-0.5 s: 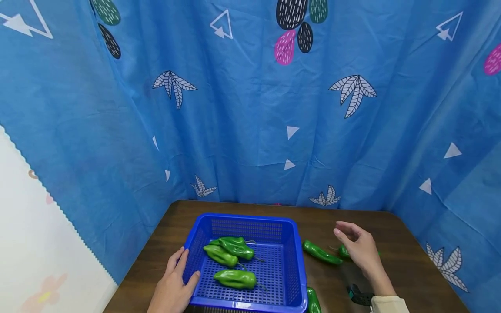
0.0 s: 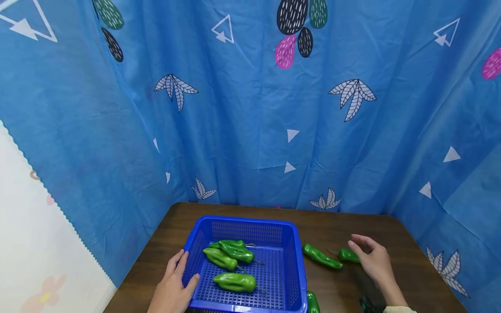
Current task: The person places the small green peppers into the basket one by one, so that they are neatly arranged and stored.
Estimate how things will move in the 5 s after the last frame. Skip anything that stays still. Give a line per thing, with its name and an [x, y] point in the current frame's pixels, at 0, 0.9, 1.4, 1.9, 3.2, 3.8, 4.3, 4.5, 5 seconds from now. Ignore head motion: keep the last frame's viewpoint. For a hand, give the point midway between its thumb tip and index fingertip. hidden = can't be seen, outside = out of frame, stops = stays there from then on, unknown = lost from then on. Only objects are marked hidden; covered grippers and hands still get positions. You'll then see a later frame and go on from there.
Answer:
dark green pepper: [352, 256] [353, 255] [355, 257] [354, 255] [357, 256] [353, 249] [340, 239] [335, 235] [320, 228]
right hand: [352, 239] [352, 248] [351, 250] [350, 253] [356, 252] [352, 243] [340, 234] [337, 230] [323, 224]

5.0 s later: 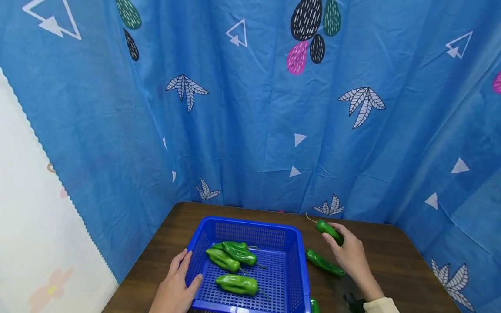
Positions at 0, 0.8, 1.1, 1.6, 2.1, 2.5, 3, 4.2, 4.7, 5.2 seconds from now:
dark green pepper: [331, 232] [307, 233] [297, 229] [279, 230] [264, 228] [251, 231] [248, 235] [247, 246] stops
right hand: [327, 230] [302, 232] [291, 229] [274, 229] [257, 228] [244, 231] [240, 237] [240, 249] stops

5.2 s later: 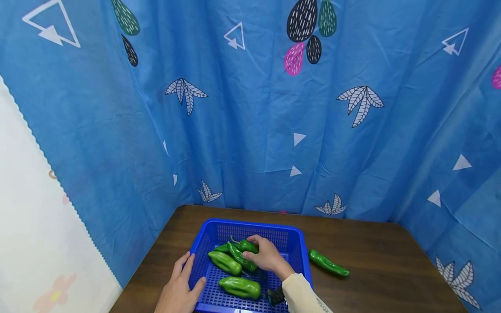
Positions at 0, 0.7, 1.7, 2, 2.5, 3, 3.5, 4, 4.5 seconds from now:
right hand: [244, 251] [241, 250] [277, 227] [297, 227] [321, 238] [330, 252] [327, 256] [323, 259] [321, 260]

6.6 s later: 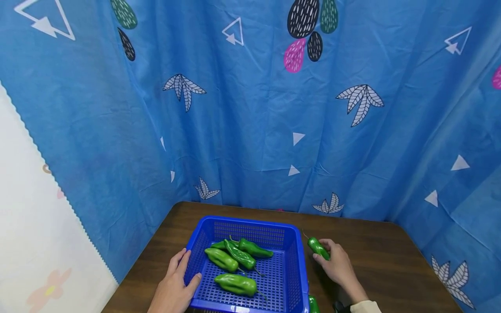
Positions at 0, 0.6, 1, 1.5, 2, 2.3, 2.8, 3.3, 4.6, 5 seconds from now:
glossy green pepper: [320, 250] [318, 242] [314, 233] [306, 225] [283, 221] [268, 222] [252, 225] [243, 231] [231, 254] [231, 258]
right hand: [319, 251] [316, 241] [312, 232] [302, 225] [278, 221] [264, 222] [247, 225] [238, 232] [226, 259] [226, 264]

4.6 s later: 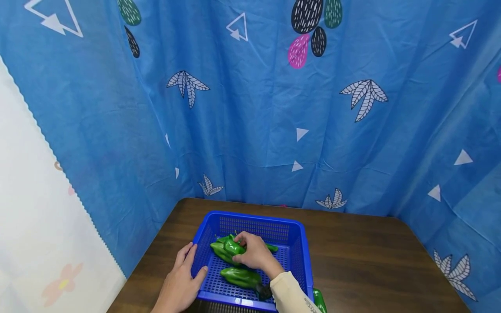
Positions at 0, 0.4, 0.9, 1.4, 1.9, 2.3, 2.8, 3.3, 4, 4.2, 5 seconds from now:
glossy green pepper: [236, 250] [237, 253] [236, 259] [236, 261] [236, 262] [240, 263] stops
right hand: [231, 254] [231, 259] [231, 265] [232, 263] [232, 259] [233, 253] [235, 242] [244, 235] [267, 230] [279, 227] [329, 237]

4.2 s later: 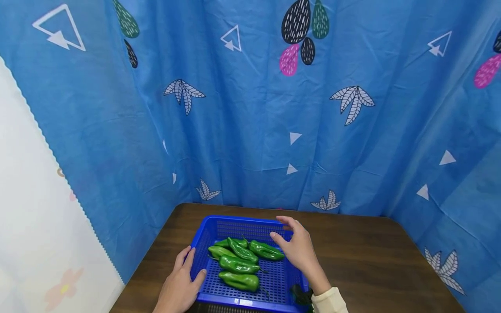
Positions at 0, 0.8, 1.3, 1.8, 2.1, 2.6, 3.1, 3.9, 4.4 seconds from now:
right hand: [274, 228] [322, 236] [330, 254] [326, 274] [321, 285] [313, 295] [311, 300] stops

